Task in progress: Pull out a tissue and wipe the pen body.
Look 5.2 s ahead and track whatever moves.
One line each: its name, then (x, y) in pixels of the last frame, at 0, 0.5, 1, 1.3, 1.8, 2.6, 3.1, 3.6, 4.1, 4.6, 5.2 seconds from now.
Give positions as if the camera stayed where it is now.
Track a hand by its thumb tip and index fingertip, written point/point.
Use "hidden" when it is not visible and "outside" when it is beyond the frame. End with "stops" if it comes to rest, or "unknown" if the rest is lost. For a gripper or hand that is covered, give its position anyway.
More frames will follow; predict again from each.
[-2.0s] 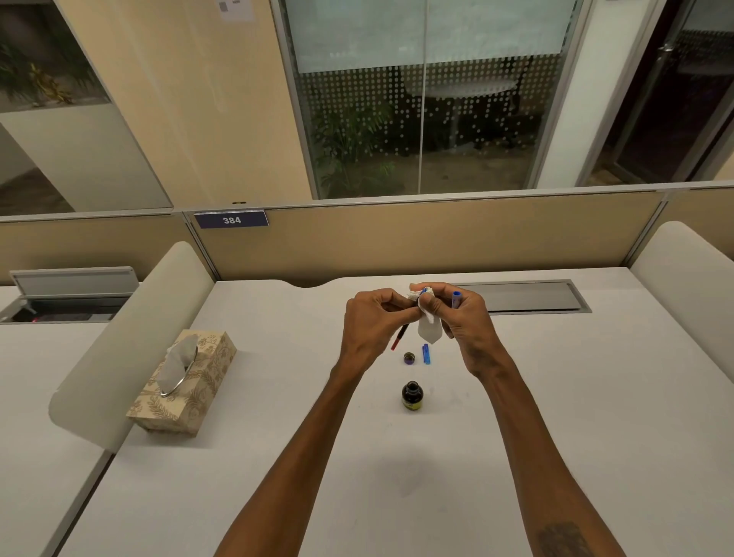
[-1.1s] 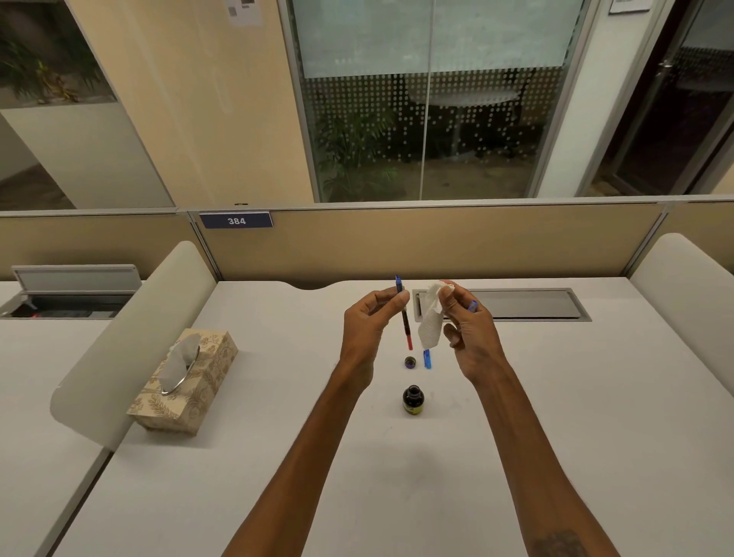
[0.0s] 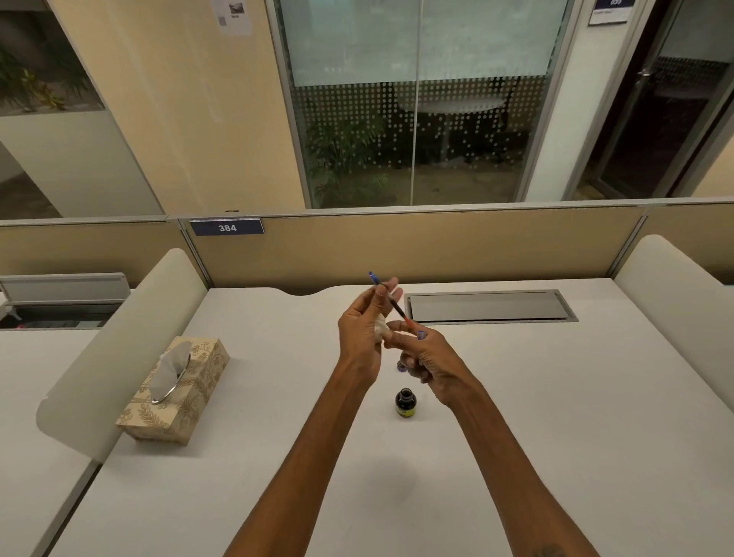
white tissue: (382, 330) (374, 330) (373, 334) (375, 337) (385, 341) (388, 340) (386, 341) (392, 345) stops
pen nib section with ink converter: (385, 292) (379, 295) (377, 299) (382, 301) (387, 300) (387, 299) (385, 303) (391, 307) (386, 306) (390, 306) (392, 307)
blue and silver pen barrel: (421, 338) (427, 344) (422, 331) (421, 330) (413, 316) (422, 315) (423, 313) (429, 317) (421, 317) (425, 319) (426, 321)
left hand: (384, 290)/(393, 286) (372, 292)/(378, 286) (371, 297)/(377, 291) (377, 303)/(383, 296) (389, 306)/(393, 299) (391, 304)/(396, 298) (391, 306)/(395, 302) (397, 312)/(402, 306) (390, 310)/(396, 304) (394, 311)/(400, 305) (395, 313)/(402, 307)
right hand: (383, 333)/(386, 335) (413, 339)/(412, 323) (421, 335)/(421, 327) (420, 332)/(418, 324) (427, 323)/(423, 316) (444, 327)/(441, 319) (443, 329)/(441, 316) (453, 314)/(442, 324) (443, 321)/(437, 319) (447, 326)/(441, 325) (441, 326)/(438, 327)

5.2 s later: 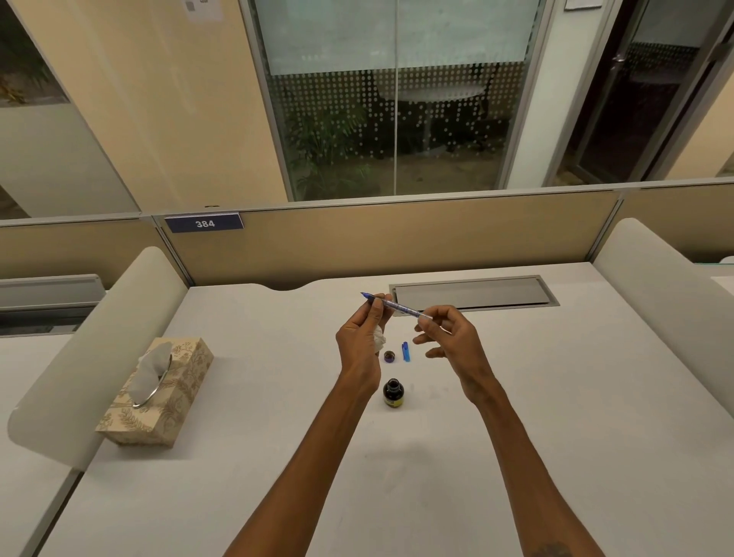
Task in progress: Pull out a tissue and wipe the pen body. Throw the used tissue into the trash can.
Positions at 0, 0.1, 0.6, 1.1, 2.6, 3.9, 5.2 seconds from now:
white tissue: (378, 338) (379, 338) (381, 339) (377, 340) (369, 380) (371, 368) (395, 330)
pen nib section with ink converter: (375, 299) (376, 298) (376, 299) (376, 302) (414, 379) (412, 387) (412, 387)
blue and silver pen barrel: (409, 311) (408, 312) (406, 314) (401, 321) (419, 398) (417, 413) (417, 413)
left hand: (379, 305)/(385, 298) (379, 305)/(385, 299) (381, 307)/(388, 299) (379, 308)/(385, 302) (369, 351)/(373, 346) (363, 334)/(375, 331) (391, 339)/(385, 326)
right hand: (425, 316)/(422, 317) (426, 317)/(422, 320) (423, 320)/(421, 323) (416, 327)/(411, 328) (419, 402)/(419, 406) (395, 347)/(390, 350) (404, 331)/(400, 323)

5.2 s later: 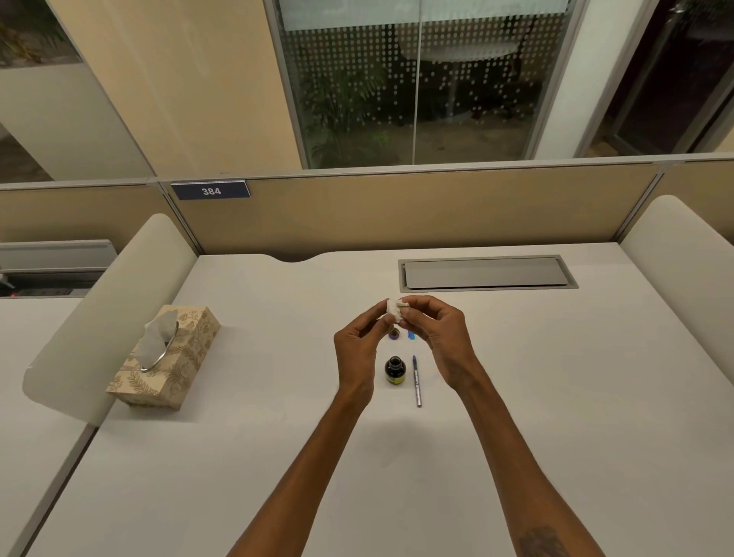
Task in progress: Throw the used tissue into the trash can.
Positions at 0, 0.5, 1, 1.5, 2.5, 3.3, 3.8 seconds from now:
white tissue: (395, 309) (399, 311) (404, 314) (407, 313) (339, 362) outside outside
left hand: (391, 319)/(385, 304) (395, 307)/(398, 302) (398, 315)/(397, 307) (399, 318)/(397, 306) (315, 368)/(318, 357) outside outside
right hand: (403, 311)/(400, 302) (401, 321)/(396, 301) (414, 316)/(412, 304) (409, 318)/(409, 296) (338, 364)/(337, 353) outside outside

